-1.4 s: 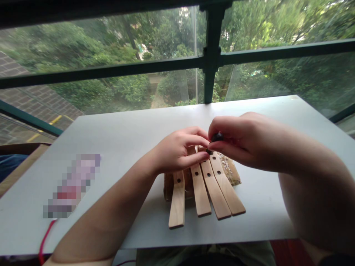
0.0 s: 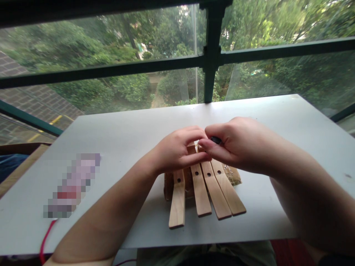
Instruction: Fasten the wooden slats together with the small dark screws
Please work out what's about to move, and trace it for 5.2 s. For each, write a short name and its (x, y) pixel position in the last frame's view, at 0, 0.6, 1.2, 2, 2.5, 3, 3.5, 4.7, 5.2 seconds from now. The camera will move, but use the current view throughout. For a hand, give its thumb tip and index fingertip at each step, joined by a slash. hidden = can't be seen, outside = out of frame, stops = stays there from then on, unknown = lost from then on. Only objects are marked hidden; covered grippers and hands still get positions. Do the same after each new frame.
small black screwdriver: (215, 141) (211, 146) (209, 144) (206, 145) (204, 149) (209, 142) (203, 146) hidden (212, 142)
left hand: (211, 156)/(209, 149) (209, 157)/(211, 150) (209, 159)/(209, 150) (209, 161)/(209, 154) (208, 161)/(210, 153) (204, 152)/(208, 147) (202, 150)/(213, 145) (200, 148)/(204, 151) (205, 147)/(209, 149)
right hand: (203, 143)/(219, 150) (219, 151)/(209, 154) (216, 149)/(208, 150) (218, 143)/(204, 140) (218, 146)/(201, 148) (207, 142)/(213, 140) (198, 150)/(215, 148) (201, 147)/(209, 152) (209, 149)/(206, 142)

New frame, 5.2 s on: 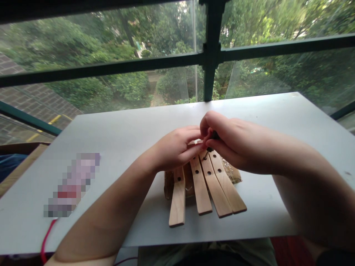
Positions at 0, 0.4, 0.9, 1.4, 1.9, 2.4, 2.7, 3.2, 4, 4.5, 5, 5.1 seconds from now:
small black screwdriver: (212, 140) (211, 137) (209, 143) (211, 142) (214, 141) (213, 140) (207, 145) (207, 146) (209, 148) (209, 144) (211, 141) (207, 139)
left hand: (205, 145)/(210, 147) (204, 152)/(206, 147) (205, 150)/(204, 144) (206, 151)/(206, 144) (208, 152)/(207, 143) (205, 152)/(208, 143) (204, 152)/(207, 143) (204, 151)/(210, 145) (208, 153)/(210, 151) (206, 154)/(208, 151) (209, 157)/(209, 149) (209, 155)/(207, 150)
right hand: (209, 147)/(206, 139) (203, 137)/(210, 136) (214, 149)/(215, 144) unknown

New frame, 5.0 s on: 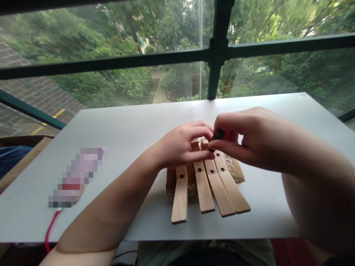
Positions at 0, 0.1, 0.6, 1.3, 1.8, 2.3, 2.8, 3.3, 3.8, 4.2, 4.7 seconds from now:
small black screwdriver: (217, 138) (214, 136) (213, 144) (216, 138) (216, 138) (217, 137) (217, 137) (212, 142) (212, 140) (213, 141) (211, 147)
left hand: (214, 155)/(214, 147) (214, 153)/(212, 148) (213, 156)/(214, 149) (213, 153)/(217, 150) (212, 153)/(217, 149) (207, 149)/(215, 148) (213, 150)/(214, 145) (208, 152)/(211, 147) (207, 144)/(210, 143) stops
right hand: (213, 143)/(222, 143) (209, 140)/(224, 142) (223, 145)/(206, 144) (214, 144)/(221, 142) (219, 143)/(212, 138) (210, 140)/(230, 140) (205, 138)/(225, 142) (223, 142)/(208, 140) (210, 145)/(222, 145) (211, 146)/(223, 146) (218, 145)/(207, 150)

